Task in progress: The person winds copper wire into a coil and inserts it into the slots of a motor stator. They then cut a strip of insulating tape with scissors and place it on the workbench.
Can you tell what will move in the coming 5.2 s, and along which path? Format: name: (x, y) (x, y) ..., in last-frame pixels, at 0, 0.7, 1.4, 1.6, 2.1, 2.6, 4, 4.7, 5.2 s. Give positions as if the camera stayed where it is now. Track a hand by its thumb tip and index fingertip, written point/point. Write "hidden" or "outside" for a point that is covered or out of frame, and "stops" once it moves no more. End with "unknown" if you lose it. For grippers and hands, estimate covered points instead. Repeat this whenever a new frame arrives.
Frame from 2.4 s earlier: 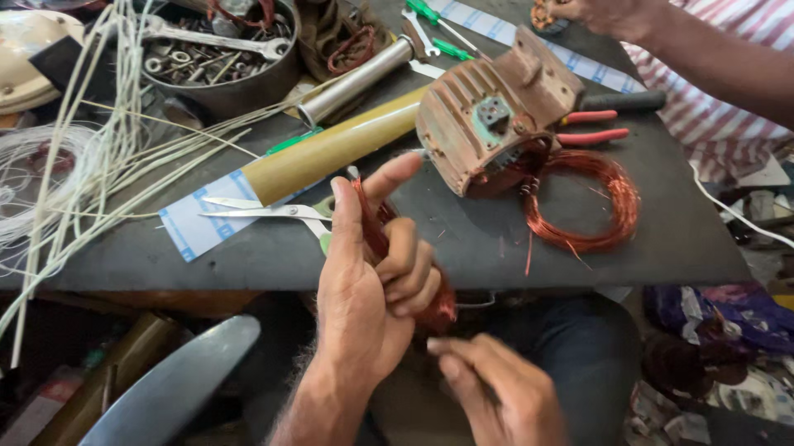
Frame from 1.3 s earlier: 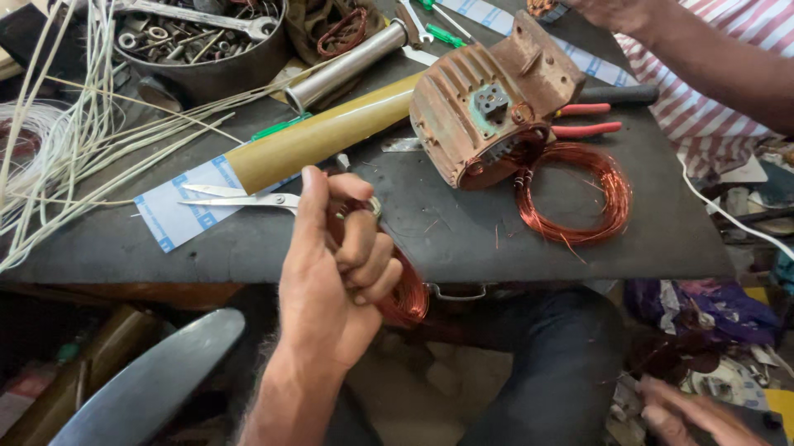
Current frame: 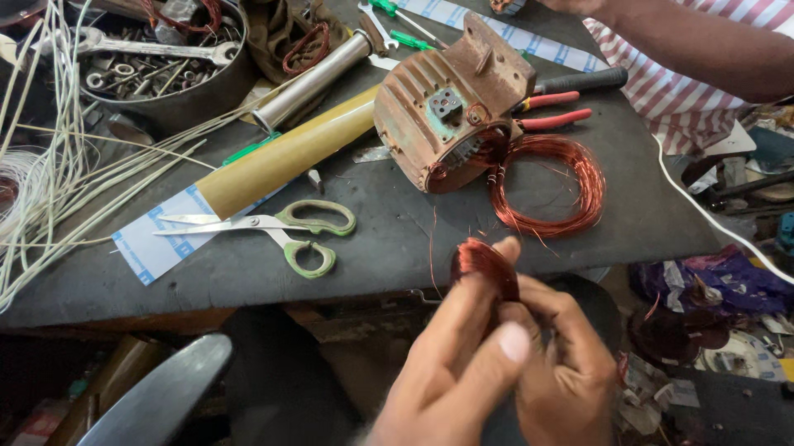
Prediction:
small copper wire coil: (486, 282) (483, 238) (463, 257) (461, 270) (464, 266) (464, 258) (471, 283) (478, 294) (470, 291)
left hand: (511, 331)/(505, 255) (464, 234)/(480, 241) (416, 195)/(431, 237) (441, 216)/(442, 230) (455, 212)/(460, 241) (420, 214)/(444, 212) (456, 263)/(462, 232) (475, 277)/(479, 275) (469, 283)/(475, 279)
right hand: (510, 307)/(507, 286) (529, 248)/(505, 249) (487, 260)/(472, 255) (490, 269)/(475, 260) (535, 285)/(541, 244) (495, 381)/(497, 380) (488, 297)/(464, 299) (490, 310)/(478, 309) (498, 295)/(507, 285)

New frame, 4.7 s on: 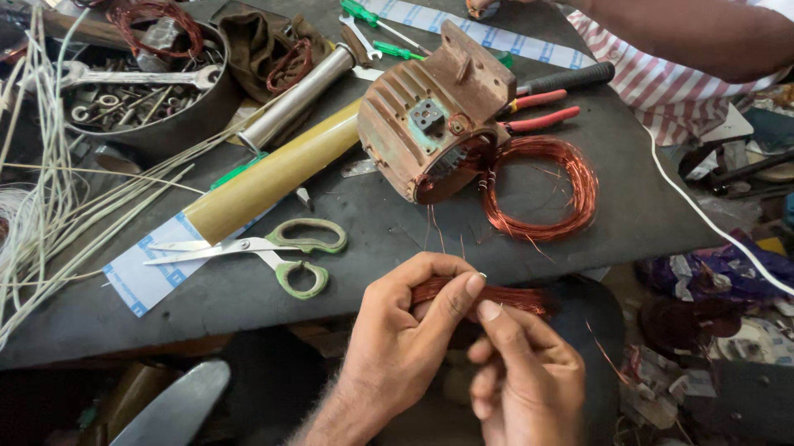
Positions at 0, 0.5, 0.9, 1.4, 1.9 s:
small copper wire coil: (479, 300) (470, 299) (468, 299) (464, 305) (491, 318)
left hand: (473, 285)/(478, 282) (468, 292)/(475, 286) (471, 288)/(479, 290) (482, 303)/(479, 310) (478, 327)/(476, 303)
right hand: (492, 314)/(481, 314) (499, 302)/(507, 291) (495, 309)/(506, 285) (494, 308)/(502, 294) (505, 300)/(510, 286)

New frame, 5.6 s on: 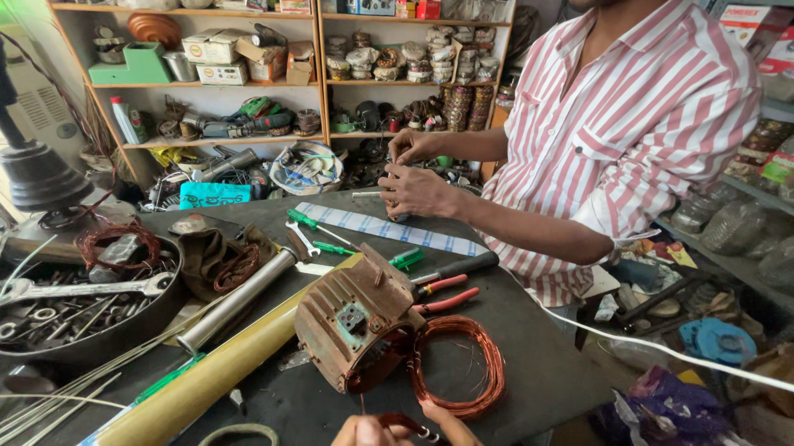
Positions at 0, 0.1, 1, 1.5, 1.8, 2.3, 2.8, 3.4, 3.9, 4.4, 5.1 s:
small copper wire coil: (407, 430) (392, 430) (453, 422) (447, 424) outside (405, 445) outside outside outside outside outside
rusty motor stator housing: (356, 322) (356, 322) (356, 322) (356, 322) (370, 323) (293, 372) (305, 360) (260, 389) (260, 398) (281, 432) outside
left hand: (365, 408)/(388, 421) (349, 414)/(381, 424) (349, 440)/(340, 432) (253, 404)/(232, 375) (427, 288)/(399, 265) (301, 330)/(266, 315) (346, 371)/(323, 281) (286, 423)/(254, 304) (285, 431)/(217, 338) outside/(222, 365) outside
right hand: (375, 269)/(370, 263) (391, 391)/(388, 375) outside/(431, 436) outside/(431, 438) outside outside outside outside outside outside outside

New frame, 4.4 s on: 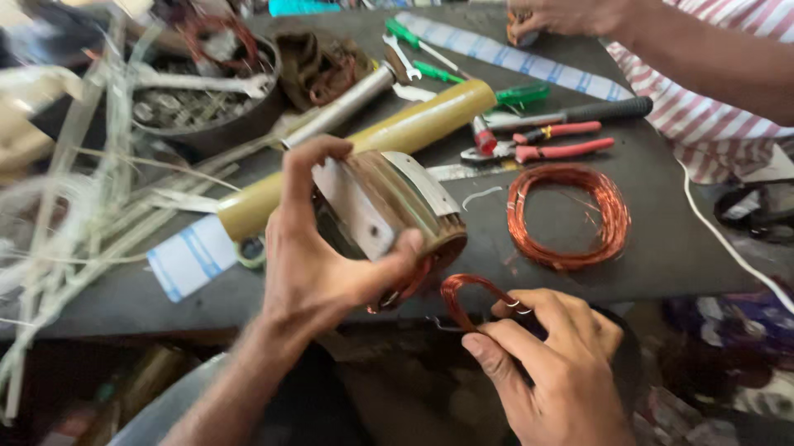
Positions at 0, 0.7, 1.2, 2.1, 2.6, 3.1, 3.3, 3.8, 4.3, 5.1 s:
small copper wire coil: (490, 310) (473, 291) (486, 285) (482, 292) (481, 305) (484, 315) (477, 312) (478, 316) (476, 308) (461, 253)
rusty motor stator housing: (388, 225) (352, 234) (393, 214) (383, 212) stops
left hand: (403, 244)/(337, 147) (357, 254)/(258, 206) (413, 219)/(329, 163) (457, 343)/(428, 303) (403, 297)/(431, 304) (447, 368)/(430, 327) (452, 356)/(415, 332) (451, 355)/(425, 343) (444, 353)/(408, 342) (300, 90)/(307, 95)
right hand: (465, 341)/(479, 326) (449, 331)/(471, 315) (458, 309)/(483, 300) (465, 325)/(480, 305) (472, 343)/(488, 314) (484, 355)/(499, 326) (485, 349)/(506, 324) (467, 344)/(468, 319) (489, 341)/(499, 315) (464, 280)/(471, 264)

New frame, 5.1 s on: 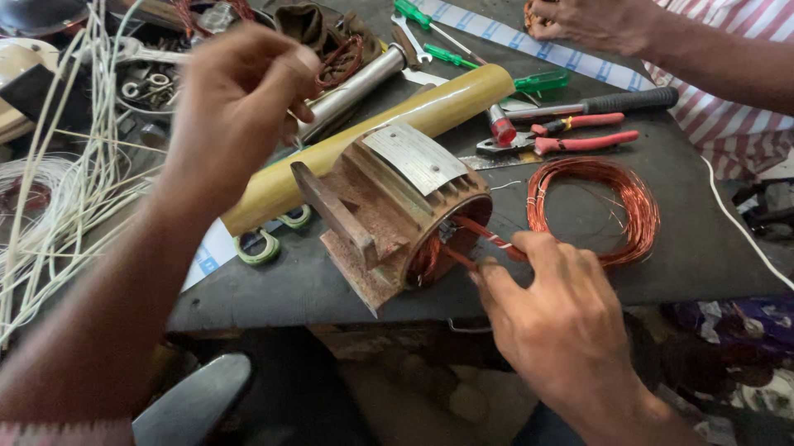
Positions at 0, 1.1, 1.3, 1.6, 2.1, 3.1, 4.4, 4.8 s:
small copper wire coil: (478, 250) (498, 268) (511, 278) (489, 297) (479, 252) (468, 254) (462, 261) (449, 260)
rusty motor stator housing: (395, 213) (395, 213) (395, 213) (395, 213) (395, 213) (376, 225) (360, 224) (346, 228)
yellow roll of insulating film: (372, 139) (372, 139) (372, 139) (372, 139) (372, 139) (413, 127) (380, 120) (380, 120)
left hand: (307, 68)/(313, 74) (477, 311)/(474, 254) (474, 322)/(461, 278) (415, 334)/(452, 305) (435, 256)/(456, 237) (366, 191)/(363, 192) (332, 211)/(366, 152) (340, 195)/(346, 155)
right hand: (480, 280)/(488, 262) (520, 324)/(528, 291) (533, 327)/(532, 294) (539, 325)/(538, 307) (503, 256)/(507, 253) (487, 279)/(485, 257) (481, 278)/(474, 259) (462, 279)/(457, 249)

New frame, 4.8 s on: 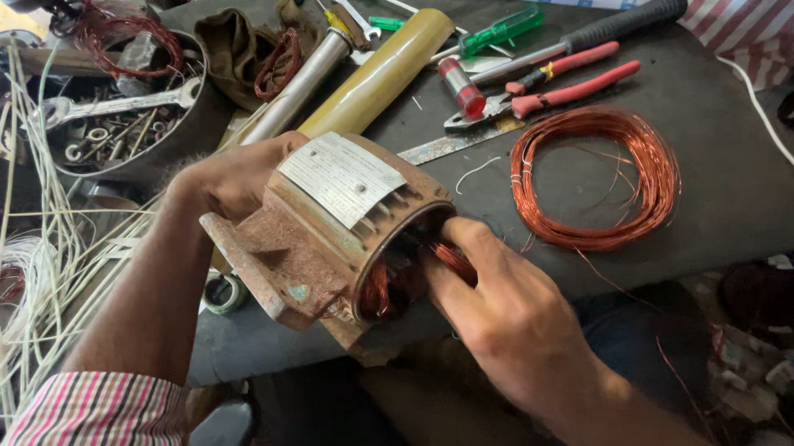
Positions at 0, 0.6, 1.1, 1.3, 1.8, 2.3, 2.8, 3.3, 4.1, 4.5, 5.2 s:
small copper wire coil: (440, 255) (433, 249) (419, 246) (425, 251) (405, 248) (400, 244) (427, 241) (426, 240) (433, 248) (420, 248) (442, 248)
rusty motor stator housing: (335, 235) (339, 232) (323, 225) (317, 225) (305, 228) (307, 225) (327, 222) (328, 221) (326, 224) (325, 226) (344, 225)
left hand: (315, 205)/(317, 159) (320, 195)/(322, 161) (300, 197)/(298, 150) (296, 194)/(298, 146) (294, 201)/(297, 136) (292, 186)/(293, 140) (303, 197)/(308, 146) (320, 177)/(324, 153) (314, 195)/(312, 137) (321, 171)/(338, 145) (319, 195)/(328, 141)
right hand: (445, 286)/(431, 254) (429, 278)/(409, 247) (431, 280)/(410, 251) (438, 282)/(422, 256) (420, 277)/(413, 257) (425, 272)/(408, 250) (432, 268)/(437, 257) (434, 269)/(430, 251) (424, 268)/(412, 247) (421, 283)/(405, 250) (442, 275)/(417, 249)

